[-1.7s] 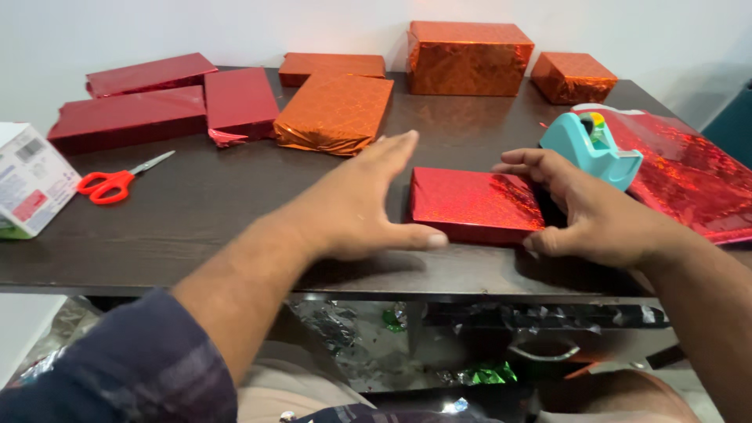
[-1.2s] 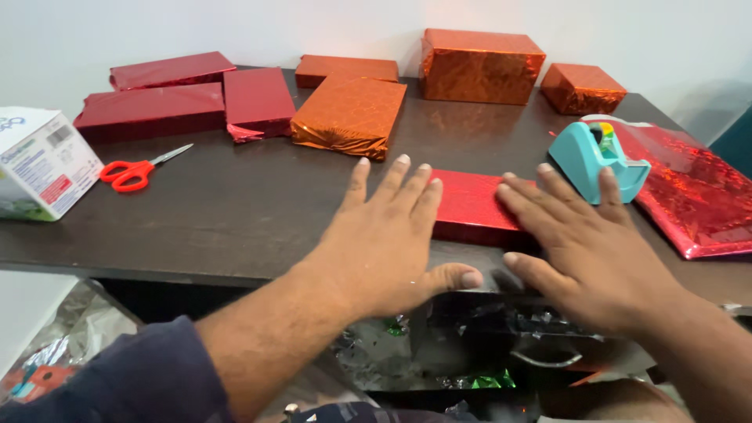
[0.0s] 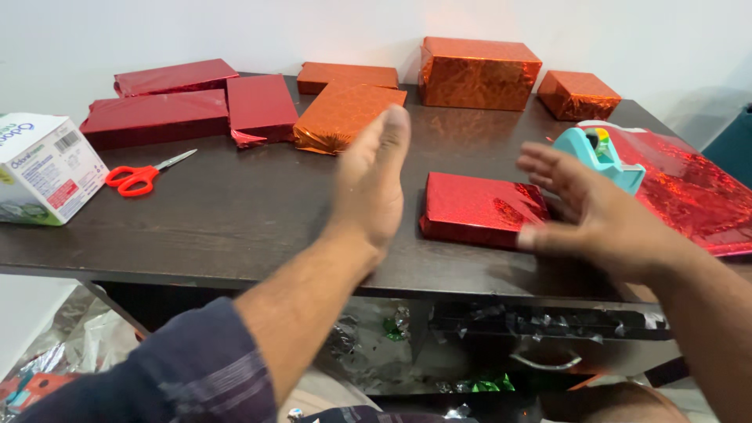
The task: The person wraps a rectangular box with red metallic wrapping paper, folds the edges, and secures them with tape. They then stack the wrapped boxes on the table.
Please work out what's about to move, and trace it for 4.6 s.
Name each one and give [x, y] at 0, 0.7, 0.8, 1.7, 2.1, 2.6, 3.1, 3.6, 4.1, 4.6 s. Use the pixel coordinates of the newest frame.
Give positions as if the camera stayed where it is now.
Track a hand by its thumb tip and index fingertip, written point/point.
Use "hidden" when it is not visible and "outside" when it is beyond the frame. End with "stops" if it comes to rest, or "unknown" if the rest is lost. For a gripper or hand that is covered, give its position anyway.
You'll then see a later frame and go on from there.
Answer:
small shiny red wrapped box: [484, 209] [450, 118] [451, 117] [472, 121] stops
teal tape dispenser: [597, 161] [597, 161] [597, 161] [597, 161] [597, 161] [597, 161] [582, 174] [671, 148] [652, 146] [649, 174]
white and green printed carton: [47, 168] [47, 168] [47, 168] [47, 168] [47, 168] [47, 168] [47, 168] [47, 168] [47, 168] [71, 158]
left hand: [393, 118]/[390, 119] [301, 159]/[284, 140] [301, 158]/[284, 142] [373, 248]/[379, 206] [441, 281]/[439, 210] [534, 297]/[540, 251] [523, 308]/[539, 244] [508, 274]/[516, 233] [246, 140]/[238, 124] [93, 157]/[17, 118]
right hand: [517, 237]/[521, 143] [467, 139]/[487, 99] [472, 138]/[490, 97] [453, 226]/[463, 177] [500, 284]/[484, 222] [579, 196]/[656, 152] [563, 209]/[620, 168] [651, 173]/[710, 157] [604, 154]/[661, 133] [457, 204]/[470, 182]

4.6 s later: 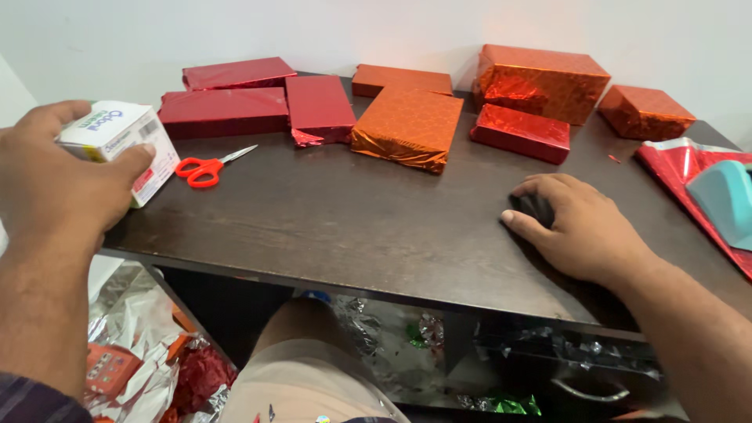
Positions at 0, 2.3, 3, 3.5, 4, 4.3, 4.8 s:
wide flat orange wrapped box: [408, 128] [408, 128] [405, 127] [406, 160] [410, 181] [431, 201] [437, 207]
left hand: [148, 151]/[81, 110] [532, 181]/[524, 154] [322, 221]/[312, 187] [323, 124]/[329, 130] [324, 83]/[339, 100] [330, 101]/[352, 120] [311, 59]/[332, 98]

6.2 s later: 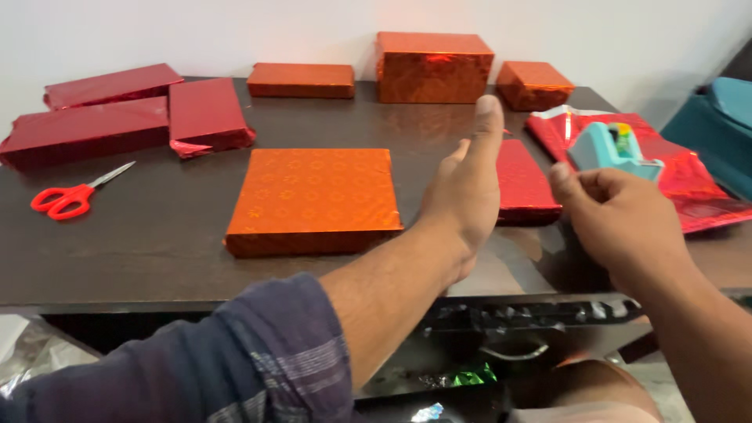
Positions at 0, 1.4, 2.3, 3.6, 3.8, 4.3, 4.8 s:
small shiny red wrapped box: [519, 182] [512, 197] hidden hidden hidden hidden hidden
dark red wrapped box: [208, 115] [208, 115] [226, 106] [258, 137] stops
dark red wrapped box: [87, 130] [87, 130] [87, 130] [75, 122] [71, 113] [236, 83] [256, 110]
left hand: [484, 103]/[473, 135] [299, 20]/[329, 32] [269, 147]/[277, 146] outside outside [136, 70]/[156, 99] [175, 106]/[185, 126]
right hand: [552, 173]/[569, 189] [537, 30]/[464, 62] [259, 124]/[293, 110] [101, 129]/[147, 92] [92, 101]/[140, 74] [288, 50]/[296, 60] [311, 91]/[316, 102]

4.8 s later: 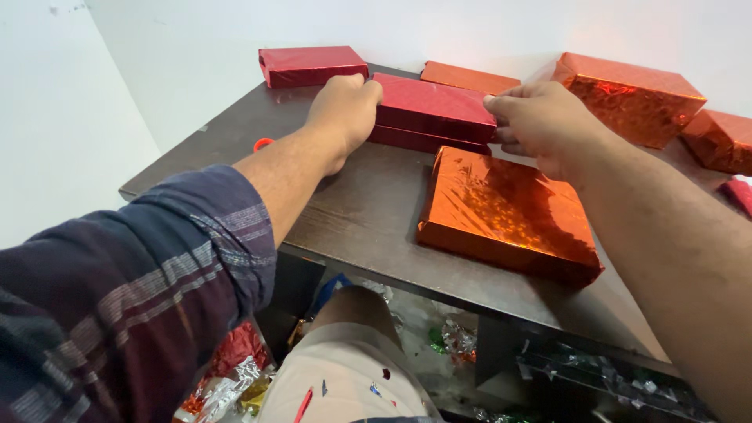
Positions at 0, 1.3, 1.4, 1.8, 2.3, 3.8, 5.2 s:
dark red wrapped box: [432, 107] [430, 109] [430, 109] [430, 109] [430, 109] [437, 115] [455, 126]
dark red wrapped box: [313, 65] [320, 62] [329, 58] [448, 54] [440, 76] [435, 79] [451, 95]
left hand: [375, 90]/[373, 109] [293, 67]/[279, 69] [304, 58]/[300, 61] [398, 63]/[394, 23] [403, 83]/[393, 69] [402, 123]/[359, 47] outside/[703, 238]
right hand: [491, 99]/[488, 110] [486, 24]/[490, 48] [496, 29]/[497, 51] [541, 39]/[505, 83] [534, 45]/[492, 88] [499, 111]/[485, 65] outside

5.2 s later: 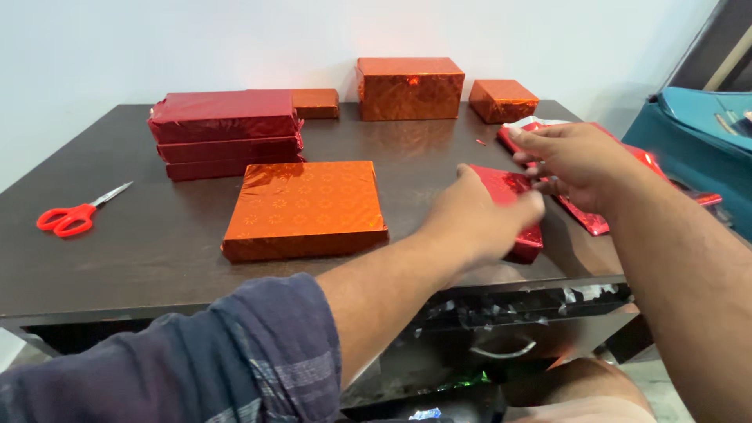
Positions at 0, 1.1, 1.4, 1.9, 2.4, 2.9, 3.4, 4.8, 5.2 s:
small shiny red wrapped box: [508, 206] [305, 80] [224, 73] [222, 89] [228, 89] [173, 78] [143, 77] [155, 82] [119, 91]
dark red wrapped box: [229, 169] [229, 169] [229, 169] [229, 169] [247, 157] [202, 158] [165, 159] [186, 131] [131, 148]
dark red wrapped box: [229, 149] [229, 149] [229, 149] [229, 149] [232, 143] [187, 141] [146, 141] [171, 118] [120, 128]
dark red wrapped box: [223, 115] [223, 115] [223, 115] [223, 115] [233, 124] [185, 117] [147, 116] [163, 101] [120, 108]
left hand: [543, 196]/[480, 183] [272, 113]/[220, 10] [174, 96]/[140, 5] [131, 77]/[71, 59] [162, 95]/[184, 110] [61, 54]/[126, 98] [72, 44]/[177, 79] [34, 91]/[70, 100] [39, 92]/[69, 99]
right hand: [510, 132]/[510, 147] [389, 44]/[363, 77] [296, 45]/[293, 76] [322, 42]/[319, 83] [309, 37]/[279, 101] [263, 39]/[254, 113] [223, 32]/[200, 110] [224, 34]/[210, 80] [226, 39]/[246, 96]

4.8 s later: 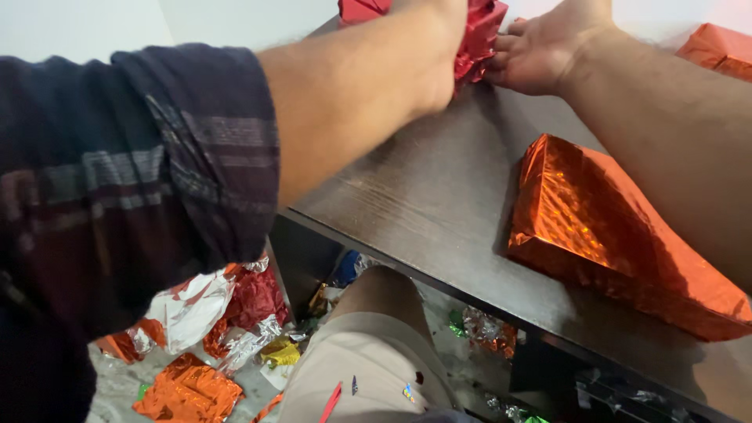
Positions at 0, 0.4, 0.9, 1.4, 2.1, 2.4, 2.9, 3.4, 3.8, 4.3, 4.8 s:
small shiny red wrapped box: [476, 12] [437, 10] outside outside outside stops
wide flat orange wrapped box: [605, 235] [605, 235] [605, 235] [605, 235] [605, 235] [586, 247] [578, 230] [577, 227] [572, 170] [590, 171] [585, 148]
dark red wrapped box: [468, 74] [407, 70] [412, 67] [413, 66] [405, 78] stops
dark red wrapped box: [472, 56] [418, 48] [416, 42] [416, 41] [413, 52] stops
dark red wrapped box: [476, 35] [431, 28] [421, 16] [420, 12] [423, 19] stops
left hand: outside/[375, 0] outside outside/[350, 10] outside/[341, 25] [510, 297]/[495, 157] [524, 295]/[497, 174] [510, 248]/[476, 197] [564, 306]/[509, 155] [504, 149]/[474, 97] [563, 197]/[520, 119] [591, 215]/[520, 95]
right hand: outside/[497, 24] outside/[533, 58] outside/[500, 42] outside/[497, 32] [727, 144]/[650, 169] [751, 212]/[687, 209] [668, 289]/[697, 215] [695, 274]/[699, 226] [693, 222]/[665, 197] [622, 75]/[606, 89] [591, 107]/[614, 97]

